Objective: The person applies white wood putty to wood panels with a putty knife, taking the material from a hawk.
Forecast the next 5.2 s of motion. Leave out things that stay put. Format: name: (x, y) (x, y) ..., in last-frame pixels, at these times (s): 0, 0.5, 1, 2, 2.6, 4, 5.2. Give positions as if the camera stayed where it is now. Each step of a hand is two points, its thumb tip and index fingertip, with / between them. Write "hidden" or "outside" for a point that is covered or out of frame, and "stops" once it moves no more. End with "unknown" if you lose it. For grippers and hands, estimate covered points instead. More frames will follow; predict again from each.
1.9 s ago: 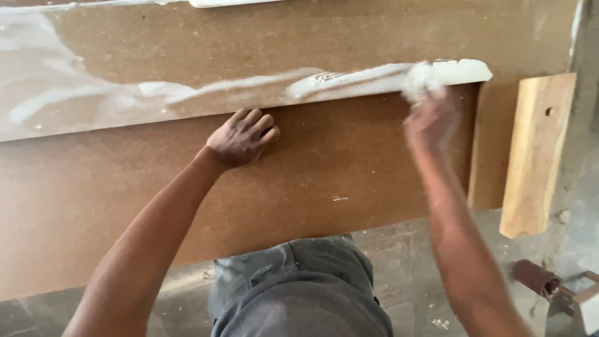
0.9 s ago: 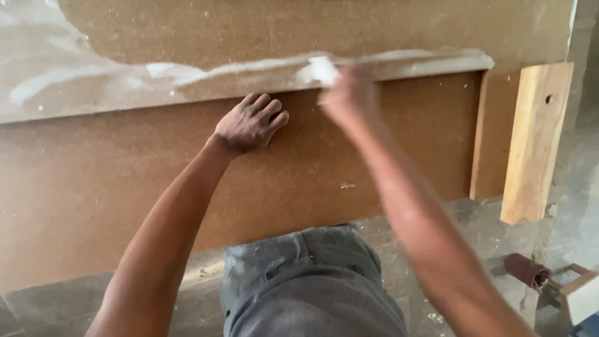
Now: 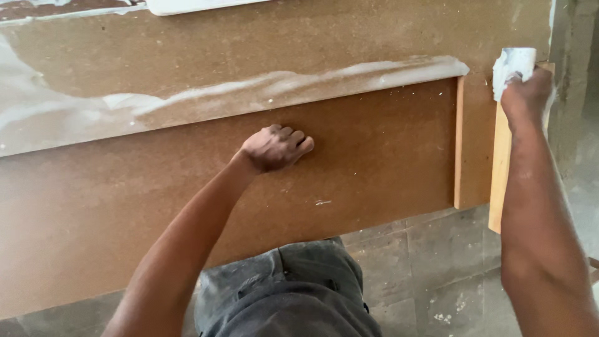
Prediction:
flat putty knife: (514, 70) (500, 67) (514, 72) (489, 68) (511, 77) (462, 60) outside
left hand: (300, 149)/(304, 142) (303, 148)/(304, 142) (302, 149)/(303, 143) (300, 152)/(302, 147) (300, 150)/(301, 146) (298, 155)/(300, 147) (140, 85)/(131, 58)
right hand: (515, 76)/(520, 69) (493, 80)/(519, 72) (513, 82)/(524, 76) (480, 82)/(490, 76) (511, 88)/(509, 83) (465, 70)/(484, 60) outside

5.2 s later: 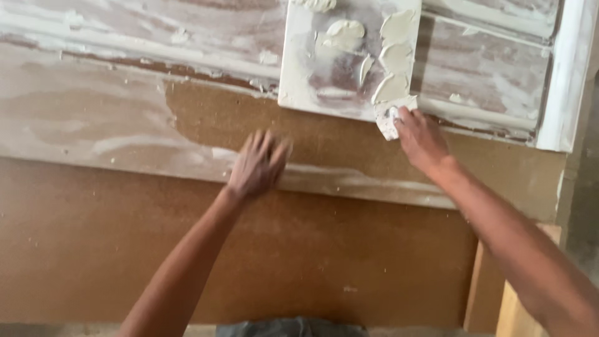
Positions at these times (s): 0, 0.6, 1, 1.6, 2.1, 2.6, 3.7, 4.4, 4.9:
flat putty knife: (394, 117) (393, 68) (379, 45) (368, 17) (334, 64) (353, 56) (361, 58) (361, 84) (379, 54)
left hand: (283, 158)/(288, 140) (298, 94)/(280, 90) (293, 91)/(282, 87) (273, 104)/(273, 73) (283, 102)/(280, 78) (288, 88)/(283, 85) (291, 81)/(286, 77) (294, 80)/(291, 72) (293, 83)/(291, 72)
right hand: (406, 128)/(400, 123) (398, 66)/(395, 64) (377, 58)/(382, 54) (372, 31)/(378, 13) (349, 74)/(346, 62) (367, 73)/(356, 61) (368, 73)/(364, 75) (365, 98)/(370, 90) (383, 65)/(388, 66)

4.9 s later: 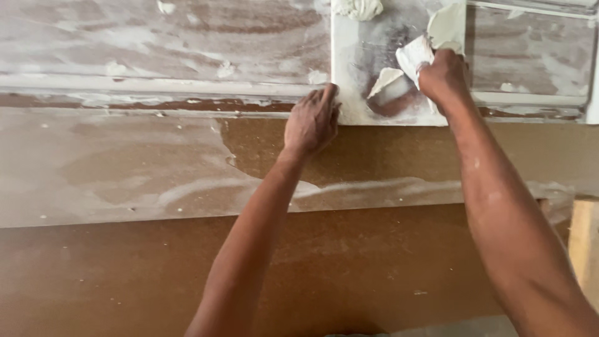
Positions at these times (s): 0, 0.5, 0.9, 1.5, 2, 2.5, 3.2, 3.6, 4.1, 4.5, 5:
flat putty knife: (415, 60) (421, 143) (434, 163) (425, 142) (432, 131) (331, 137) (215, 138) (255, 123) (195, 128) (283, 123) (277, 123)
square white putty hawk board: (399, 56) (403, 66) (428, 49) (417, 64) stops
left hand: (336, 105)/(331, 95) (329, 101)/(322, 81) (357, 77)/(361, 70) (256, 105)/(262, 96) (208, 206)/(211, 191) (211, 207)/(210, 190) (216, 210)/(207, 202) (206, 211)/(194, 203) (213, 209)/(199, 202) (212, 206)/(199, 200) (280, 189)/(268, 185)
right hand: (421, 71)/(425, 70) (425, 148)/(426, 130) (437, 174)/(436, 150) (426, 151)/(423, 142) (429, 141)/(428, 136) (346, 142)/(342, 134) (225, 135)/(220, 130) (264, 113)/(263, 112) (212, 108)/(212, 110) (293, 110)/(283, 122) (292, 110)/(285, 123)

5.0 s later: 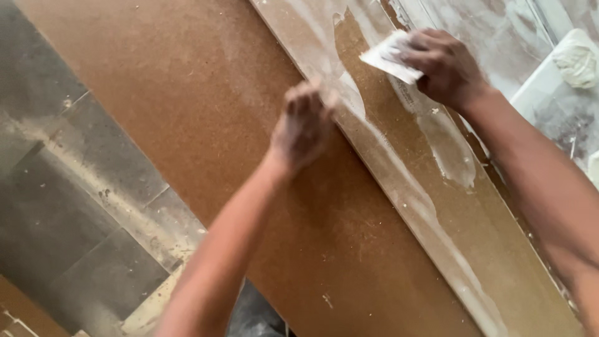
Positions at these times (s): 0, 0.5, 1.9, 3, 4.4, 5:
flat putty knife: (393, 56) (416, 68) (479, 169) (370, 47) (491, 198) (515, 242)
left hand: (326, 107)/(325, 91) (335, 138)/(344, 116) (371, 160)/(374, 141) (365, 157)/(370, 136) (389, 202)/(399, 186) (387, 198)/(400, 181)
right hand: (415, 61)/(398, 63) (436, 57)/(415, 60) (482, 172)/(474, 162) (393, 40)/(371, 45) (508, 200)/(485, 200) (535, 252)/(524, 239)

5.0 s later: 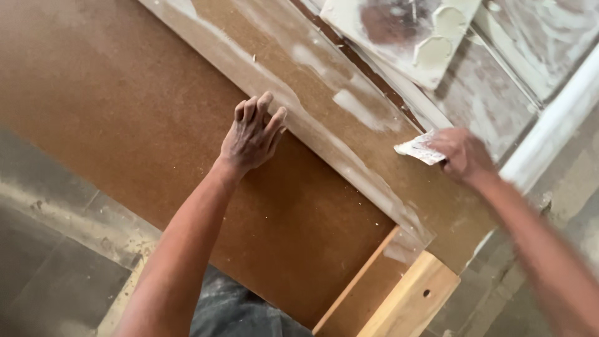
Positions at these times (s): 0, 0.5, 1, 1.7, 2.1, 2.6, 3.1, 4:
flat putty knife: (422, 147) (403, 156) (347, 122) (333, 83) (241, 31) (291, 41) (268, 18) outside
left hand: (283, 129)/(285, 109) (296, 146)/(307, 127) outside outside outside outside outside outside
right hand: (440, 151)/(428, 141) (401, 163)/(407, 155) (351, 131)/(358, 125) (311, 91)/(319, 77) (252, 49)/(253, 41) (287, 52)/(319, 49) (248, 35)/(263, 22) outside

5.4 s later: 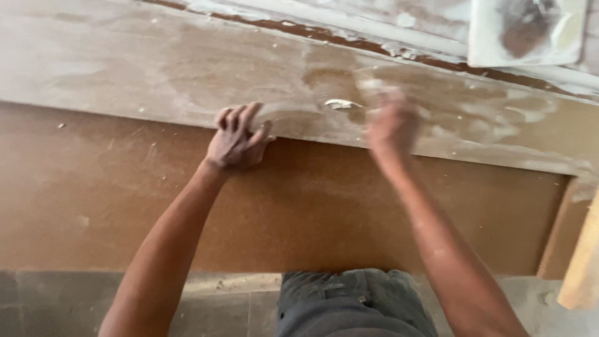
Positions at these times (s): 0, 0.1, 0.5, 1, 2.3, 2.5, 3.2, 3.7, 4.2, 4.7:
flat putty knife: (374, 92) (373, 88) (386, 131) (310, 97) (549, 66) outside (551, 248) outside outside (598, 243)
square white putty hawk board: (526, 28) (526, 28) (526, 28) (526, 28) (560, 9) outside outside outside outside outside
left hand: (268, 138)/(270, 122) (269, 136)/(272, 122) (269, 136)/(270, 119) (269, 133)/(270, 114) (501, 45)/(462, 50) (538, 45)/(531, 35) outside outside outside/(592, 188) (586, 187)/(565, 192)
right hand: (367, 102)/(362, 95) (359, 106)/(356, 108) (383, 134)/(387, 128) (318, 117)/(318, 113) (554, 73)/(550, 74) (598, 92)/(593, 84) (566, 257)/(558, 254) outside outside outside

